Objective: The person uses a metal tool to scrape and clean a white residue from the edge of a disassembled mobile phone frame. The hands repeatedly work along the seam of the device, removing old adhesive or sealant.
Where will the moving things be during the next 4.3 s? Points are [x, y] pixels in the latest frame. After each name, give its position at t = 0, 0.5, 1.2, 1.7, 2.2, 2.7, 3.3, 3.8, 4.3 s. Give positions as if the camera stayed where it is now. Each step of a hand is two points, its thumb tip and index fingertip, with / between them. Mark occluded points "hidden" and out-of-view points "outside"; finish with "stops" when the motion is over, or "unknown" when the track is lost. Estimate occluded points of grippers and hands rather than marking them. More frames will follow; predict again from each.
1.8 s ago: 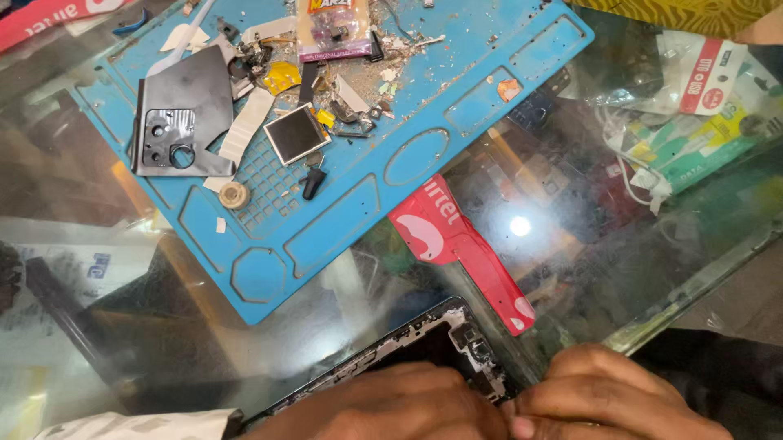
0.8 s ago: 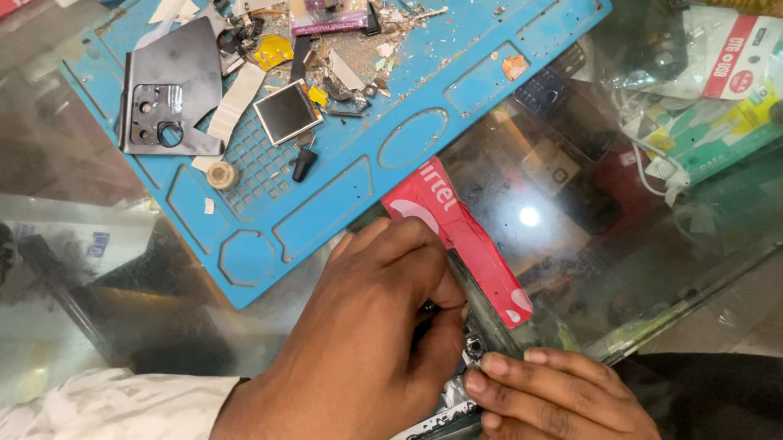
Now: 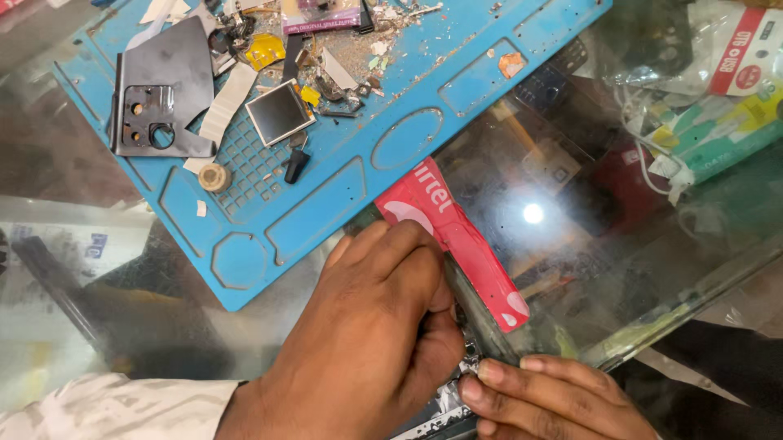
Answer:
disassembled phone frame: [447, 403] [445, 400] [453, 407] [459, 383] [460, 395] [265, 399] [426, 403] [300, 390] [462, 433]
left hand: [444, 333]/[433, 315] [442, 334]/[432, 331] [439, 345]/[428, 336] [441, 343]/[430, 332] [444, 367]/[448, 320] [472, 391]/[450, 343] [418, 367]/[427, 331] [439, 396]/[415, 361] [453, 385]/[457, 328]
right hand: [495, 429]/[481, 428] [491, 423]/[483, 427] [489, 424]/[477, 422] [491, 422]/[485, 427] [498, 419]/[491, 429] [520, 432]/[500, 410] [490, 416]/[491, 431] [512, 428]/[504, 419] [509, 437]/[490, 433]

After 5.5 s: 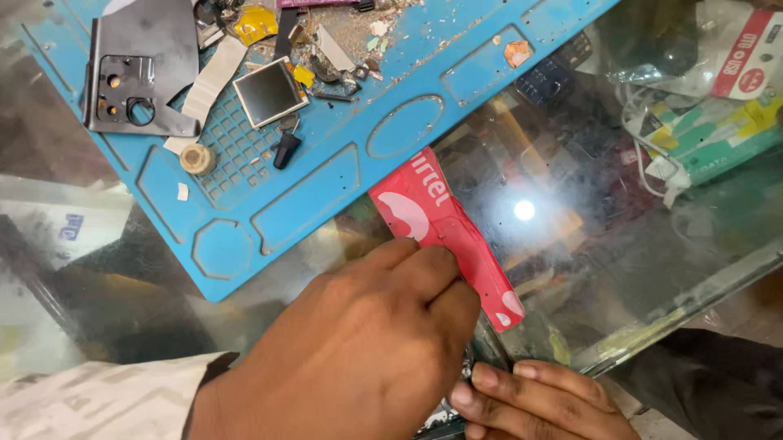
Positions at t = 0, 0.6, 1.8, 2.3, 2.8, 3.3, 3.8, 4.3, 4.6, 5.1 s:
disassembled phone frame: [447, 409] [423, 392] [432, 408] [417, 376] [424, 367] [444, 385] [445, 381] [434, 377] [380, 366] [382, 358]
thin metal scraping tool: hidden hidden hidden hidden hidden [392, 424] [394, 420] [407, 429] hidden hidden
left hand: [447, 364]/[445, 323] [431, 347]/[442, 317] [433, 362]/[428, 333] outside/[435, 433] outside/[500, 413] [462, 422]/[463, 356] [463, 407]/[466, 358] [462, 415]/[471, 364] [455, 409]/[478, 371] [455, 394]/[475, 376]
right hand: [483, 417]/[471, 428] [481, 424]/[474, 432] [485, 426]/[475, 432] outside/[523, 438] [476, 408]/[512, 330] [477, 402]/[511, 327] [474, 399]/[509, 328] [473, 396]/[509, 326] [481, 393]/[509, 326] [488, 367]/[518, 308]

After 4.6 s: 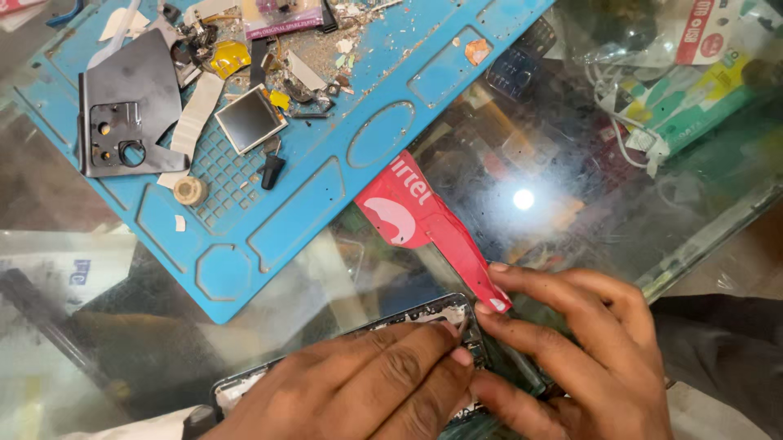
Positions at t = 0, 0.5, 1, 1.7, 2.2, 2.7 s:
disassembled phone frame: [367, 367] [368, 358] [373, 406] [437, 394] outside [477, 397]
left hand: [441, 399]/[457, 359] [441, 385]/[457, 364] [443, 403]/[449, 360] outside outside outside/[480, 412]
right hand: [470, 382]/[489, 313] [473, 356]/[493, 294] [489, 361]/[478, 313] [474, 332]/[445, 317] [478, 320]/[442, 303] [481, 380]/[507, 338]

